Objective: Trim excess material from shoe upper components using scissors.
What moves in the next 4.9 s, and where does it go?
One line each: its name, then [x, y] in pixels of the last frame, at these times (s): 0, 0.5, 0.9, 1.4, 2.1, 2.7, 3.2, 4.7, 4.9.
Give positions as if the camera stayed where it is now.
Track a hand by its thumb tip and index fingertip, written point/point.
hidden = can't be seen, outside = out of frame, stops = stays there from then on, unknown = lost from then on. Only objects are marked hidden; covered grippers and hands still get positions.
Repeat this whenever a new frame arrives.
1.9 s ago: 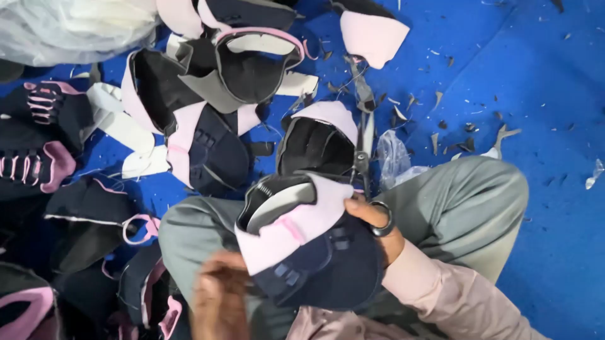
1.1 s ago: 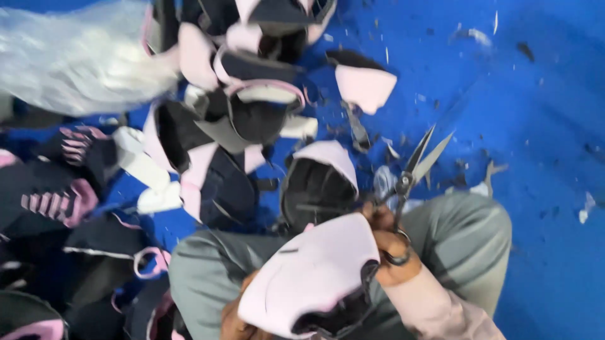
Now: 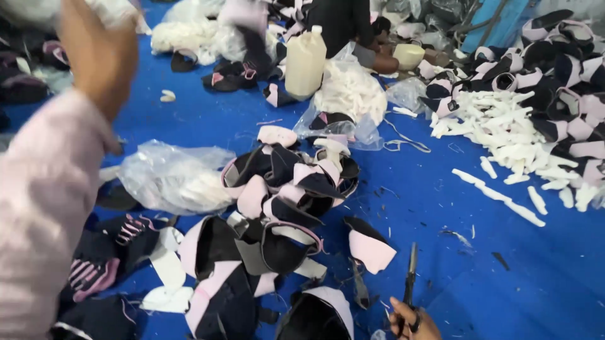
black-handled scissors: [410, 283] [415, 267] [407, 280] [413, 279] [368, 301] [383, 291] [327, 311] outside [318, 333]
navy and pink shoe upper: [222, 302] [232, 286] [244, 301] [225, 257] outside outside outside outside outside
left hand: [151, 50]/[121, 32] [271, 319]/[255, 287] [219, 286]/[199, 271] [207, 292]/[209, 276] outside outside/[225, 330] outside outside outside
right hand: [395, 301]/[394, 319] [401, 293]/[400, 301] [394, 310]/[398, 322] [395, 305]/[398, 311] outside/[341, 322] [361, 327]/[354, 308] outside outside outside

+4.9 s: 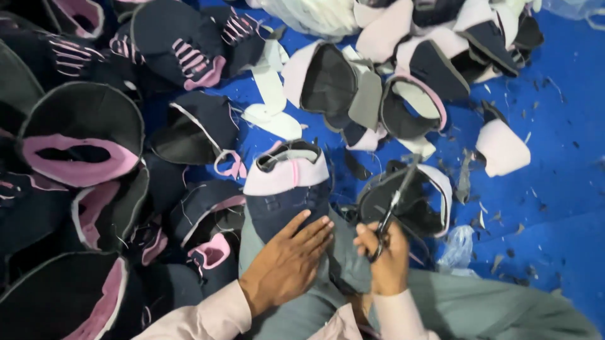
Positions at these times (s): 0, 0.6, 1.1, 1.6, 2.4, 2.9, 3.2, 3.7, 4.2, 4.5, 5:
black-handled scissors: [393, 206] [324, 224] [327, 234] [327, 232] [328, 230] [320, 227] [314, 224] [307, 220] [319, 239] [461, 234] [412, 240]
navy and pink shoe upper: [287, 191] [288, 185] [297, 184] [296, 184] [292, 184] [287, 186] [284, 185] [284, 182] [275, 189] [344, 255] [324, 275]
left hand: [315, 270]/[330, 239] [291, 203]/[296, 177] [290, 182]/[296, 182] [297, 183]/[301, 182] [281, 204]/[251, 185] [276, 196]/[270, 182] [261, 192]/[260, 191] [251, 193]/[250, 194] [264, 181]/[257, 178] [304, 236]/[307, 210] [295, 276]/[299, 251]
right hand: [358, 228]/[364, 229] [338, 257]/[345, 242] [337, 262]/[353, 257] [337, 263]/[353, 258] [342, 261]/[353, 254] [337, 253]/[351, 248] [335, 253]/[346, 246] [330, 256]/[335, 249] [330, 264]/[341, 257] [400, 252]/[418, 233] [389, 267]/[406, 241]

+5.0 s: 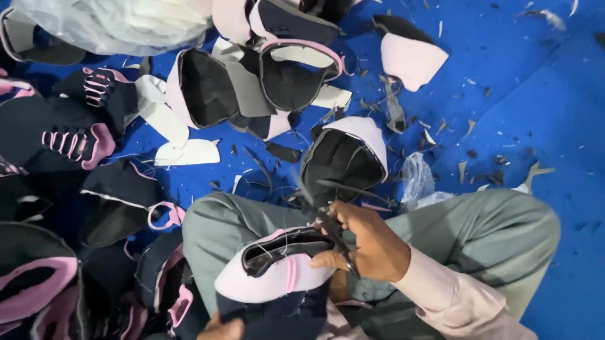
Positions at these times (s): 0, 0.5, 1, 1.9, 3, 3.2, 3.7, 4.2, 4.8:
black-handled scissors: [329, 223] [329, 228] [319, 256] [280, 334] [314, 313] [307, 331] [304, 328] [291, 325] [302, 310]
navy and pink shoe upper: [276, 288] [285, 276] [244, 275] [194, 315] [198, 329] [204, 337] [205, 336] [202, 324] [221, 312]
left hand: [262, 295]/[263, 266] [272, 284]/[264, 256] [258, 280]/[242, 248] [215, 337]/[188, 283] outside/[192, 305] outside/[199, 307] outside/[208, 309] [208, 331]/[202, 298] [221, 310]/[210, 287]
right hand: [313, 263]/[326, 226] [313, 260]/[328, 238] [297, 287]/[313, 271] [321, 336]/[331, 322] outside/[349, 323] outside/[347, 337] outside/[348, 333] outside/[340, 329] outside/[345, 312]

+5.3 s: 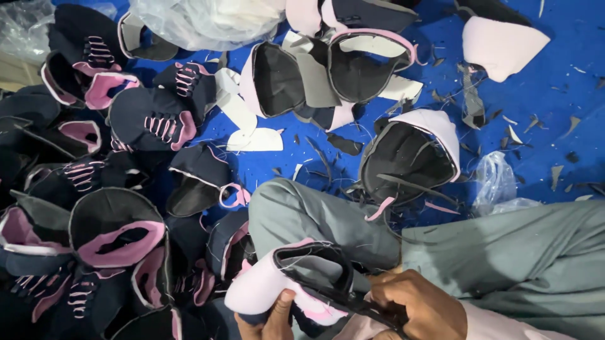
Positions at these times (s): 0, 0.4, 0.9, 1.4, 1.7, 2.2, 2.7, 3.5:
black-handled scissors: [354, 304] [351, 302] [370, 306] [375, 303] [384, 291] [435, 224] [447, 230] [439, 245]
navy and pink shoe upper: [291, 288] [306, 289] [329, 290] [325, 286] [336, 284] [348, 260] [350, 272] [341, 268]
left hand: [295, 289]/[281, 269] [305, 284]/[292, 264] [333, 296]/[317, 256] [352, 303]/[335, 257] [356, 299]/[340, 252] [306, 279]/[308, 263] [319, 285]/[317, 254] [299, 276]/[305, 247]
right hand: [375, 339]/[395, 308] [387, 338]/[387, 329] [388, 323]/[383, 299] [392, 318]/[393, 300] [395, 311]/[406, 292] [416, 269]/[424, 256] [418, 272]/[427, 252] [417, 276]/[419, 256]

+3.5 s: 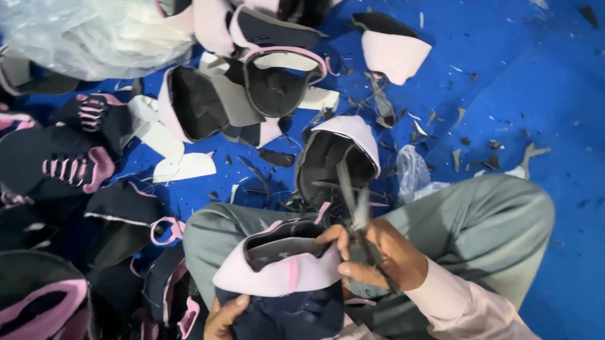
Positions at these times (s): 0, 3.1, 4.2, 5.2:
black-handled scissors: [361, 236] [452, 102] [404, 108] [368, 137]
navy and pink shoe upper: [337, 161] [336, 157] [330, 155] [312, 250]
left hand: [243, 298]/[247, 266] [323, 147]/[315, 119] [289, 167]/[286, 158] [314, 227]/[316, 203]
right hand: [346, 270]/[347, 251] [404, 135]/[404, 131] [373, 158]/[381, 125] [346, 194]/[346, 179]

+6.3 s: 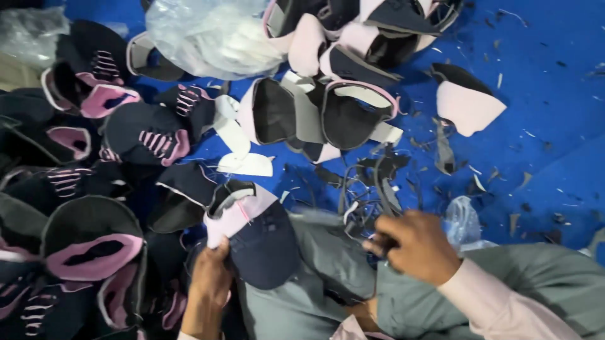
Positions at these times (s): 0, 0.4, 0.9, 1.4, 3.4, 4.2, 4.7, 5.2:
black-handled scissors: [364, 231] [312, 261] [319, 254] [311, 239] hidden hidden [348, 256] [365, 302]
navy and pink shoe upper: [253, 234] [253, 230] [254, 227] [256, 226] hidden hidden [357, 295] [343, 318]
left hand: [224, 239]/[230, 236] [246, 241]/[238, 227] [258, 230]/[259, 225] [251, 226]/[251, 226] unknown
right hand: [370, 237]/[388, 230] [355, 270]/[349, 259] [355, 266]/[350, 252] [335, 256]/[348, 247] unknown

